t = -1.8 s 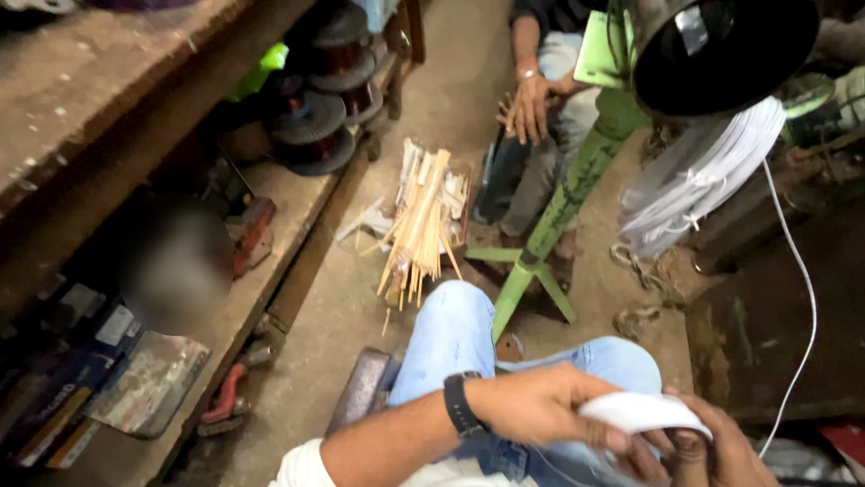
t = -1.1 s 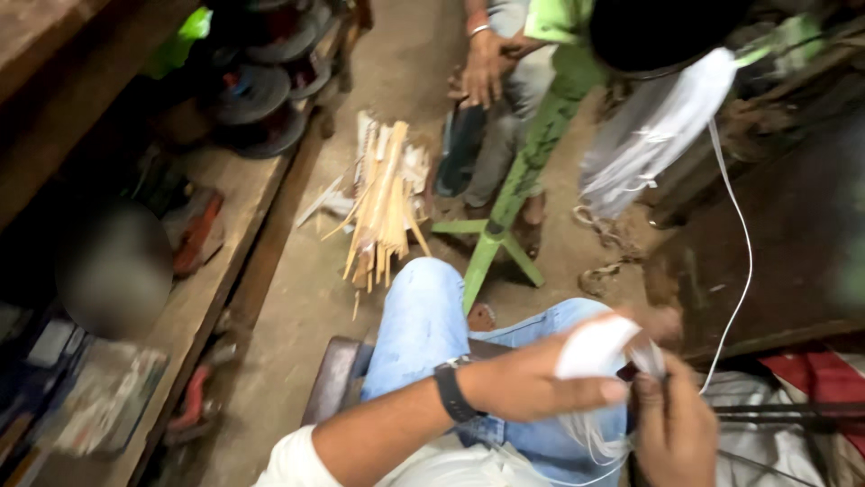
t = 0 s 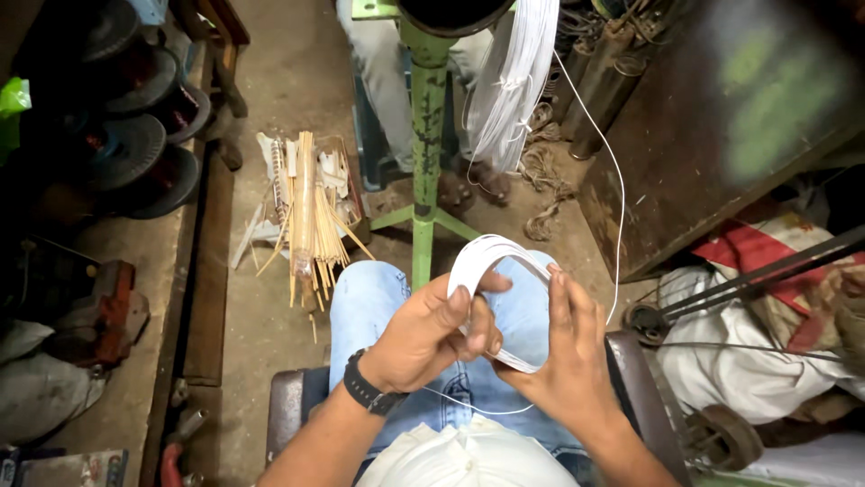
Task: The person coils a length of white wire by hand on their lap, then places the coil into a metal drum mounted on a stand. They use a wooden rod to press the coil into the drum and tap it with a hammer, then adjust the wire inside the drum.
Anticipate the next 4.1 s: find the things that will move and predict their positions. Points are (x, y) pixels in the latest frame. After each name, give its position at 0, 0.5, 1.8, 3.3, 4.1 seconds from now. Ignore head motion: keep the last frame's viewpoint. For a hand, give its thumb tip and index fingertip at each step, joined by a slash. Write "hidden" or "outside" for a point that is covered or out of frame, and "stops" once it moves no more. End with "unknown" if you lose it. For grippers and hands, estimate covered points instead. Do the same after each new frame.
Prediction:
small coil of white wire: (503, 300) (496, 299) (527, 289) (483, 301) (465, 304)
left hand: (458, 290)/(506, 287) (459, 275)/(525, 232) (495, 283)/(552, 258) (412, 243)/(482, 240) (411, 259)/(456, 257)
right hand: (498, 360)/(562, 274) (491, 359)/(550, 264) (545, 254)/(550, 273) (512, 348)/(532, 287) (491, 352)/(481, 284)

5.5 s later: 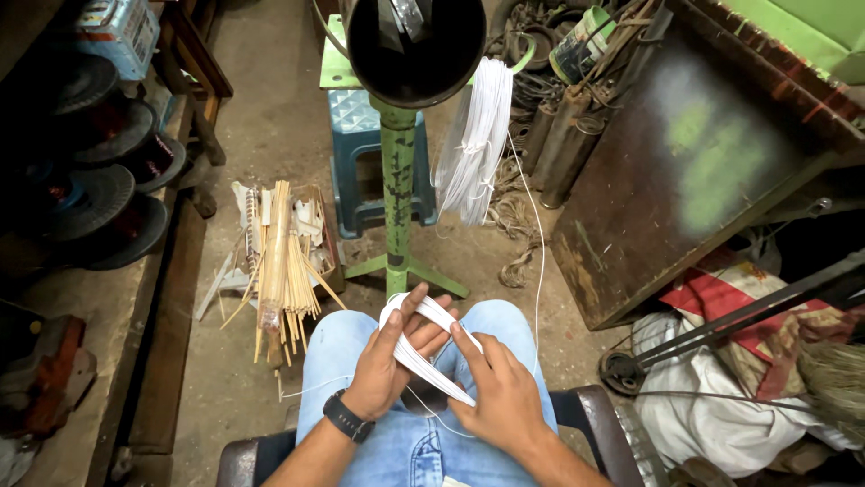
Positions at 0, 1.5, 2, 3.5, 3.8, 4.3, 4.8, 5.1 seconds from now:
small coil of white wire: (432, 348) (440, 360) stops
left hand: (395, 312)/(427, 287) (405, 318)/(437, 299) stops
right hand: (454, 396)/(457, 324) (466, 350)/(472, 367) (461, 353)/(468, 366) (466, 351)/(465, 366) stops

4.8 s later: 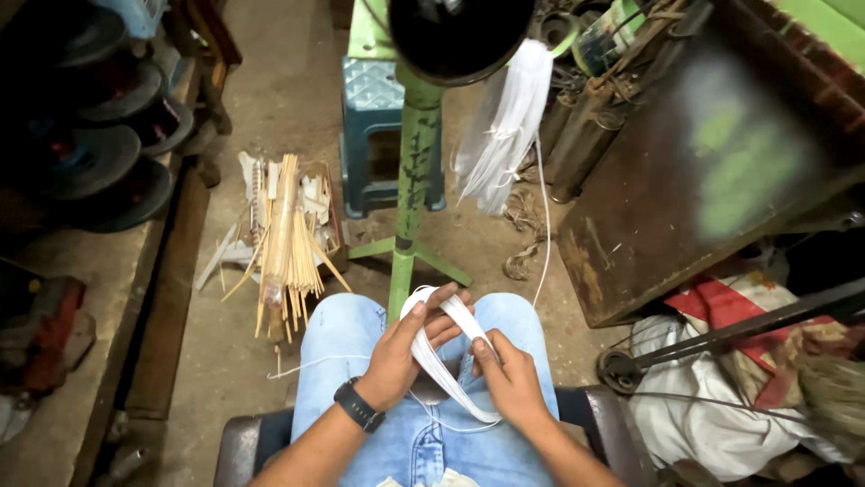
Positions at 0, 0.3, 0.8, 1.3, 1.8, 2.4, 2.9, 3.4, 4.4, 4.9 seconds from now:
small coil of white wire: (449, 352) (451, 352) (449, 354) (447, 353) (447, 353) (447, 353) (448, 355) (466, 350) (486, 360) (482, 365)
left hand: (417, 304)/(453, 288) (420, 304)/(454, 289) (417, 305)/(451, 289) (416, 304)/(451, 288) (416, 304)/(450, 288) (416, 303)/(450, 288) (407, 299)/(452, 283) (427, 310)/(449, 322) (456, 339)/(486, 339) (460, 343)/(482, 349)
right hand: (479, 343)/(475, 355) (479, 343)/(474, 354) (475, 343)/(475, 357) (474, 344)/(472, 358) (474, 344)/(473, 358) (475, 343)/(471, 357) (480, 340)/(471, 351) (491, 334)/(486, 340) (508, 323)/(495, 339) (503, 328)/(491, 343)

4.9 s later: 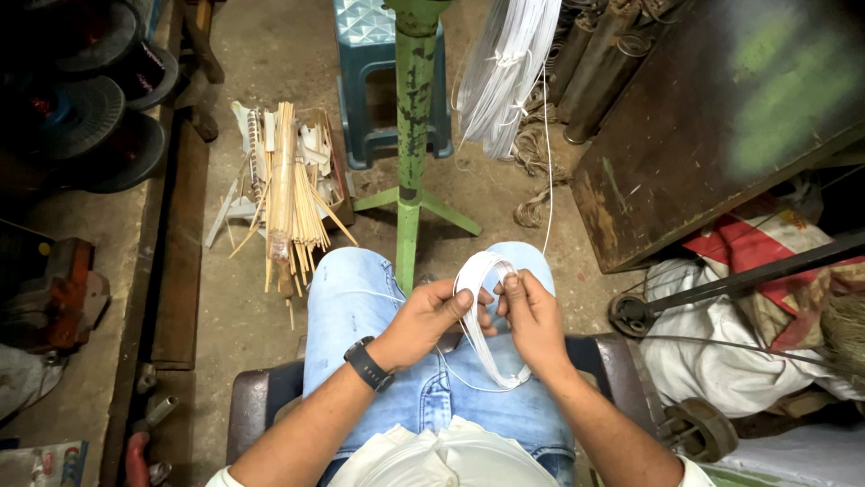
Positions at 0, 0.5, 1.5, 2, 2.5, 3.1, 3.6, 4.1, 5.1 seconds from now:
left hand: (465, 296)/(489, 301) (471, 305)/(499, 296) (459, 291)/(477, 280) (456, 288)/(480, 285) (457, 287)/(480, 289) (455, 286)/(481, 293) (460, 294)/(488, 299) (447, 287)/(484, 294) (468, 305)/(491, 279)
right hand: (511, 279)/(499, 294) (510, 279)/(501, 295) (496, 286)/(493, 279) (499, 288)/(503, 278) (512, 287)/(516, 280) (514, 287)/(516, 277) (491, 291)/(489, 272) (498, 287)/(489, 283) (501, 288)/(487, 289)

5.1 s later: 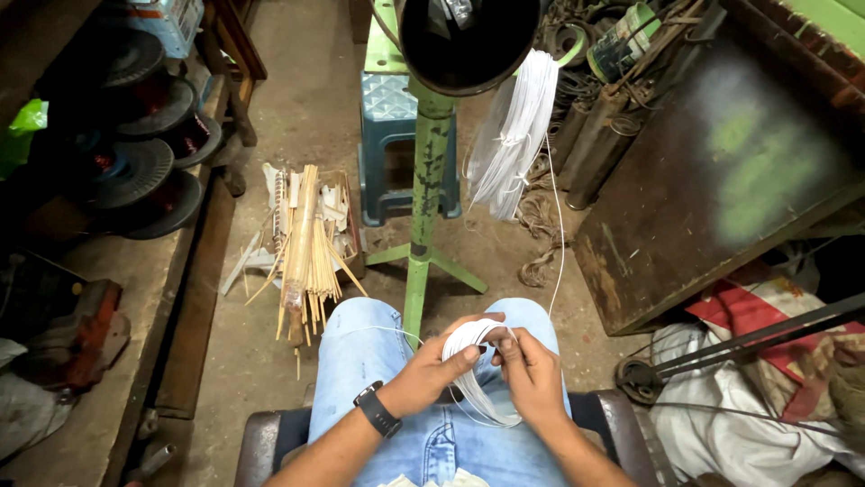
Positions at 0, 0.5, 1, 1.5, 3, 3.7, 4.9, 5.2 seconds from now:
small coil of white wire: (480, 369) (469, 366) (470, 366) (468, 365) (463, 341) (518, 320) (491, 169) (485, 124)
left hand: (474, 351)/(495, 329) (454, 337)/(489, 315) (452, 332)/(490, 312) (442, 327)/(486, 306) (439, 305)/(471, 284) (486, 250)/(542, 271) (471, 68)/(525, 79) (474, 10)/(519, 16)
right hand: (505, 339)/(492, 340) (498, 341)/(492, 351) (496, 341)/(494, 356) (495, 342)/(489, 355) (465, 393)/(490, 315) (520, 371)/(545, 310) (535, 186)/(528, 122) (527, 141)/(510, 67)

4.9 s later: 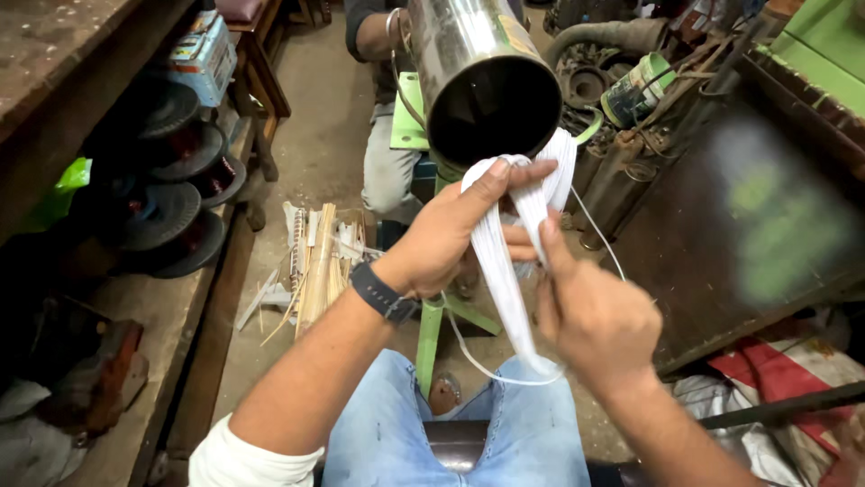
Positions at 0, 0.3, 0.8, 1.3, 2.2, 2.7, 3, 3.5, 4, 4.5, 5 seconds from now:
small coil of white wire: (511, 254) (506, 210) (513, 201) (509, 195) (513, 178) (522, 175) (517, 177) (499, 179) (494, 172) (499, 176) (506, 178)
left hand: (493, 165)/(545, 168) (497, 113)/(539, 108) (495, 106)/(540, 125) (474, 203)/(504, 138) (499, 169)/(501, 143) (508, 178)/(508, 142) (498, 170)/(502, 149) (499, 170)/(484, 146) (487, 161)/(477, 152) (499, 174)/(478, 156) (486, 167)/(484, 157)
right hand: (555, 269)/(548, 214) (547, 224)/(531, 160) (552, 206)/(536, 143) (530, 182)/(527, 130) (528, 147)/(533, 138) (534, 145)/(548, 139) (528, 145)/(546, 143) (521, 144)/(538, 141) (511, 140)/(527, 135) (519, 145)/(535, 141) (526, 157)/(540, 138)

